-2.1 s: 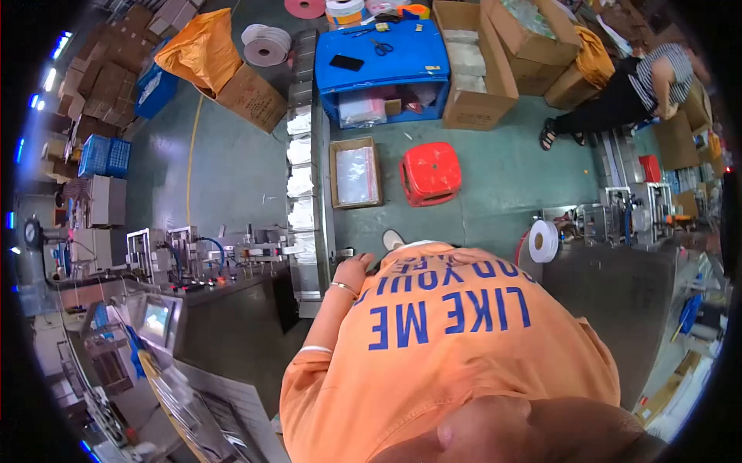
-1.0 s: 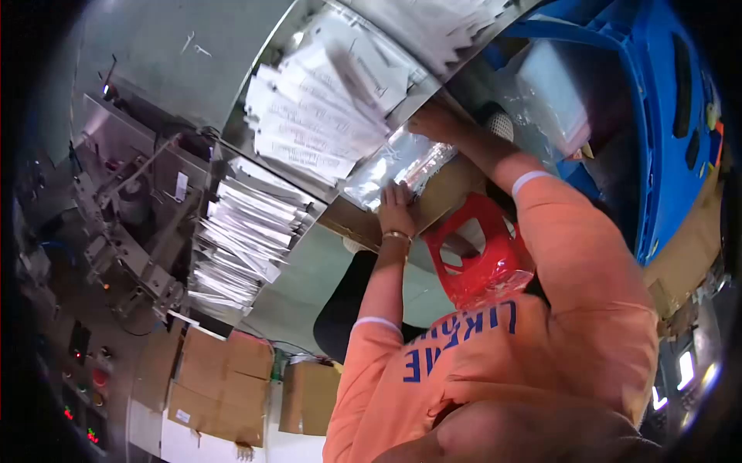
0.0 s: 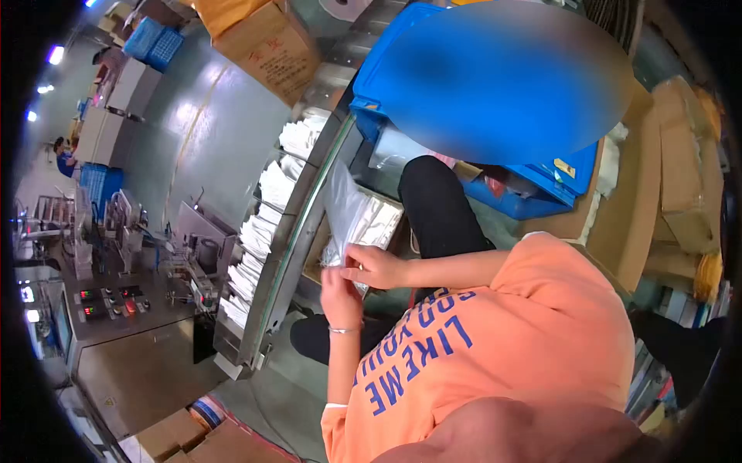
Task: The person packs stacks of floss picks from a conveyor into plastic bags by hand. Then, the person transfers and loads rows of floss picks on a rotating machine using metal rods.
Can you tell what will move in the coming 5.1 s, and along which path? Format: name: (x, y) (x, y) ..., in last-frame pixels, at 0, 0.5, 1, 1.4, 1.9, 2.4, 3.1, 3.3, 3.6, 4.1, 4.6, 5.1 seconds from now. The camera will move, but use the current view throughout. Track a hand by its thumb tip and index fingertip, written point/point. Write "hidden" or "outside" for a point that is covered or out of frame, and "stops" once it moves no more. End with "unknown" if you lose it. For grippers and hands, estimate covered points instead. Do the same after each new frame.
clear plastic zip bag: (343, 214) (354, 272) (323, 259) (314, 256) (339, 257) (264, 257) (316, 243) (318, 234) (308, 238) (296, 246) (298, 244) (302, 244)
left hand: (345, 275)/(343, 269) (383, 301)/(379, 307) (345, 293)/(343, 291) (350, 284)/(349, 282) (357, 316)/(353, 308) (324, 353)/(325, 343) (292, 292)/(285, 264) (302, 278)/(301, 252) (292, 282)/(293, 254) (286, 285)/(286, 261) (289, 283)/(288, 258) (291, 283)/(291, 259)
right hand: (345, 270)/(344, 260) (370, 302)/(382, 303) (335, 268)/(323, 250) (331, 271)/(315, 272) (336, 211)/(328, 212) (401, 233)/(387, 236) (287, 142)/(303, 119) (282, 147)/(303, 124) (291, 155)/(299, 128) (283, 153)/(296, 128) (292, 149)/(293, 113) (282, 132)/(303, 111)

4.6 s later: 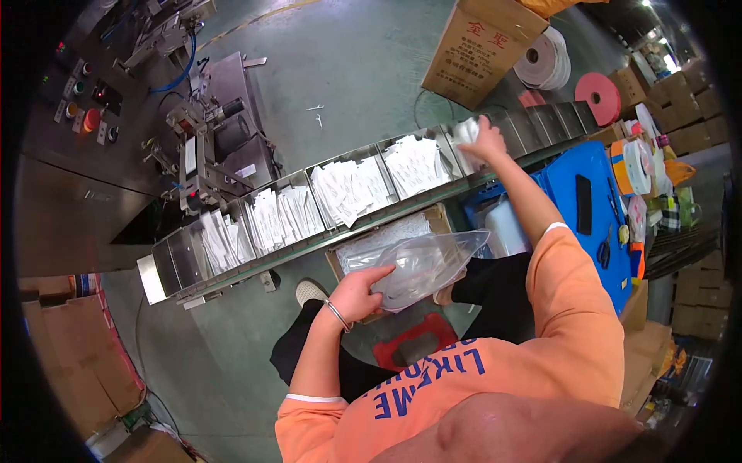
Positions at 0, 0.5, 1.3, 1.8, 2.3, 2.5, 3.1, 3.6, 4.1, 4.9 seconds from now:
clear plastic zip bag: (427, 266) (426, 268) (428, 264) (426, 271) (437, 270) (443, 266) (405, 274) (428, 268) stops
stack of white wrapped floss picks: (467, 141) (467, 148) (470, 145) (464, 144) (490, 133) (510, 160) (407, 258) hidden hidden hidden
stack of white wrapped floss picks: (416, 164) (416, 164) (416, 164) (416, 164) (416, 164) (416, 164) (416, 164) (416, 164) (407, 162) (462, 237)
left hand: (375, 296)/(393, 267) (375, 296)/(392, 268) (375, 292)/(394, 265) (379, 296)/(394, 271) (393, 282)/(404, 265) (405, 280)/(415, 259) (426, 315)/(425, 276) (407, 291)/(403, 253) (400, 291)/(394, 254) (407, 281)/(398, 247)
right hand: (454, 148)/(481, 118) (470, 128)/(483, 125) (458, 136)/(483, 119) (451, 150)/(472, 121) (487, 134)/(491, 117) (514, 164)/(506, 145) (403, 266)/(409, 256) (426, 259)/(432, 252) (389, 172)/(411, 146) (464, 244)/(467, 212)

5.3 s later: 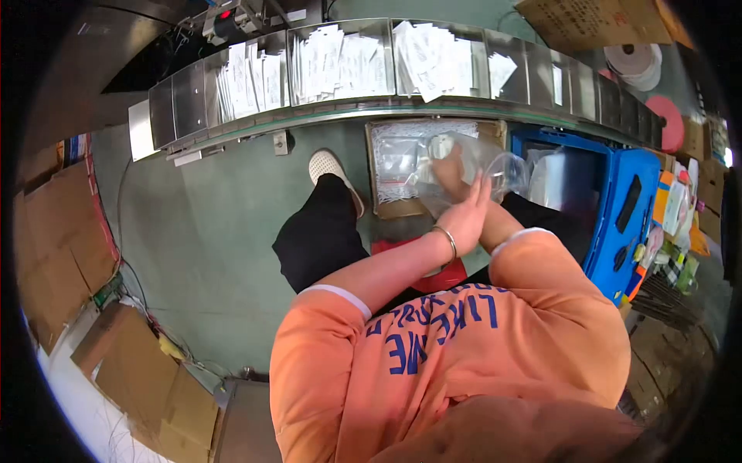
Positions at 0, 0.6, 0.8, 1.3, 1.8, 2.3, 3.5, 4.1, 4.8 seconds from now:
clear plastic zip bag: (464, 174) (461, 176) (463, 178) (458, 181) (453, 178) (462, 175) (471, 177) (488, 194) (471, 191)
stack of white wrapped floss picks: (434, 60) (434, 60) (424, 56) (434, 54) (418, 55) (418, 55) (447, 152) (465, 166) hidden
left hand: (472, 218)/(483, 179) (442, 198)/(444, 152) (444, 200)/(446, 152) (447, 195)/(451, 154) (441, 193)/(445, 152) (444, 194)/(450, 155) (452, 213)/(466, 167) (450, 217)/(471, 177) (454, 208)/(467, 169)
right hand: (428, 159)/(448, 143) (468, 133)/(471, 119) (413, 60)/(468, 35) (398, 64)/(446, 35) (389, 47)/(459, 38) (407, 60)/(435, 37) (451, 170)/(467, 149) (475, 186)/(485, 175) (474, 178)/(478, 177)

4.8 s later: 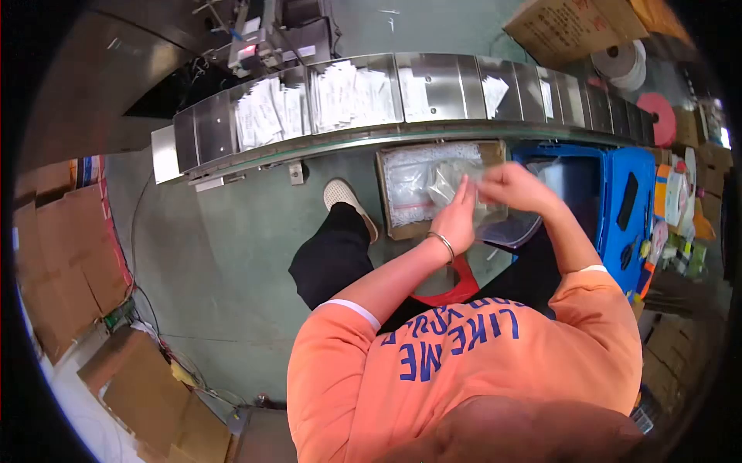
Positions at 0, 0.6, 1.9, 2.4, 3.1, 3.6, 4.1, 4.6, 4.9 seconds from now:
clear plastic zip bag: (475, 203) (473, 206) (495, 202) (492, 199) (439, 197) (422, 200) (458, 200) (481, 201) (489, 195)
stack of white wrapped floss picks: (354, 95) (418, 86) (525, 117) (457, 183) hidden hidden hidden hidden hidden
stack of white wrapped floss picks: (271, 112) (271, 112) (271, 112) (271, 112) (348, 94) (341, 90) (390, 81) (497, 193) (470, 183)
left hand: (462, 220)/(471, 183) (456, 219)/(462, 181) (461, 207)/(468, 168) (477, 233)/(490, 190) (484, 207)/(478, 188) (481, 215)/(475, 197) (458, 206)/(460, 169) (459, 212)/(461, 171) (463, 217)/(473, 175)
right hand: (477, 189)/(480, 189) (398, 84)/(422, 88) (540, 124)/(540, 103) (455, 190)/(474, 176) (330, 96)/(388, 71) (311, 102)/(334, 85) (378, 78)/(383, 59) (493, 212)/(511, 180) (458, 175)/(486, 162)

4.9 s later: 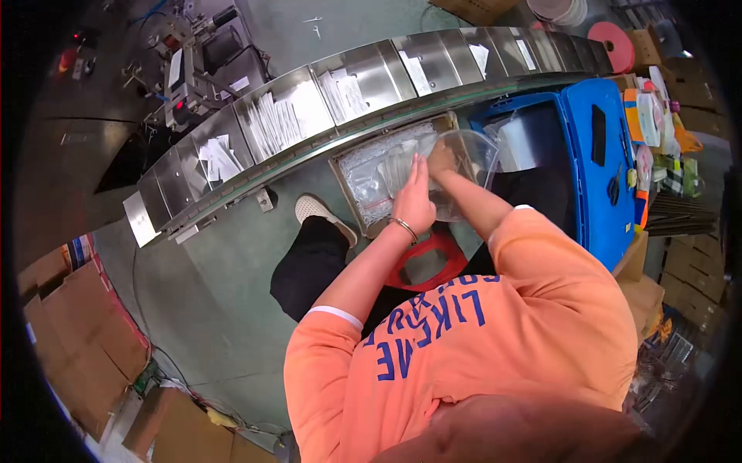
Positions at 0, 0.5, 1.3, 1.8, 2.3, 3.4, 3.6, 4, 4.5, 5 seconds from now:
clear plastic zip bag: (441, 171) (459, 161) (441, 165) (449, 161) (453, 159) (438, 172) (443, 176) (454, 172) (441, 180) (410, 179)
small bunch of white wrapped floss picks: (526, 54) (526, 54) (530, 36) (517, 41) (473, 51) (405, 53) (426, 42) (435, 162) hidden hidden
small bunch of white wrapped floss picks: (344, 94) (344, 94) (344, 94) (344, 94) (344, 94) (344, 94) (344, 94) (344, 94) (344, 94) (340, 75)
left hand: (421, 201)/(419, 157) (406, 203)/(405, 158) (399, 199)/(400, 153) (408, 195)/(405, 150) (408, 185)/(409, 139) (408, 191)/(406, 149) (411, 191)/(411, 149) (422, 191)/(413, 151) (408, 192)/(397, 150) (405, 196)/(395, 158)
right hand: (414, 159)/(440, 137) (504, 150)/(495, 137) (523, 31)/(525, 35) (506, 44)/(506, 40) (460, 44)/(461, 52) (389, 67)/(412, 54) (413, 57)/(430, 43) (426, 182)/(429, 162) (413, 158)/(414, 152) (312, 91)/(316, 94)

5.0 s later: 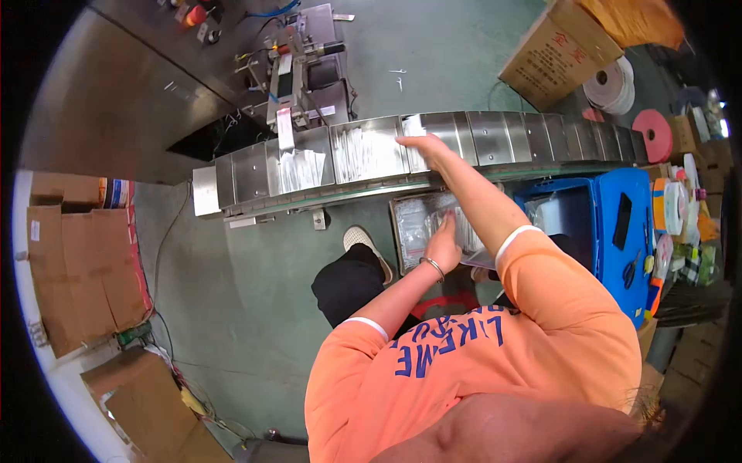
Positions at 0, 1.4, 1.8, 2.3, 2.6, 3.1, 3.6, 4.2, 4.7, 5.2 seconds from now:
clear plastic zip bag: (458, 231) (430, 242) (421, 243) (485, 239) (495, 238) (491, 234) (502, 248) (470, 239) (462, 250) (465, 254)
small bunch of white wrapped floss picks: (414, 130) (353, 146) (360, 141) (480, 230) (461, 220) hidden hidden hidden hidden hidden
left hand: (450, 245)/(450, 211) (464, 224)/(462, 206) (479, 261)/(473, 233) (466, 254)/(467, 217) (464, 254)/(472, 216) (462, 245)/(478, 208) (450, 237)/(440, 238) (417, 212)/(422, 226) (426, 207)/(432, 211) (440, 222)/(437, 226)
right hand: (398, 139)/(398, 141) (321, 149)/(360, 127) (348, 144)/(364, 123) (484, 242)/(498, 221) (457, 232)/(480, 212) (484, 244)/(503, 224) (545, 250)/(545, 259) (492, 207)/(483, 207) (470, 209)/(459, 214) (470, 211)/(456, 209)

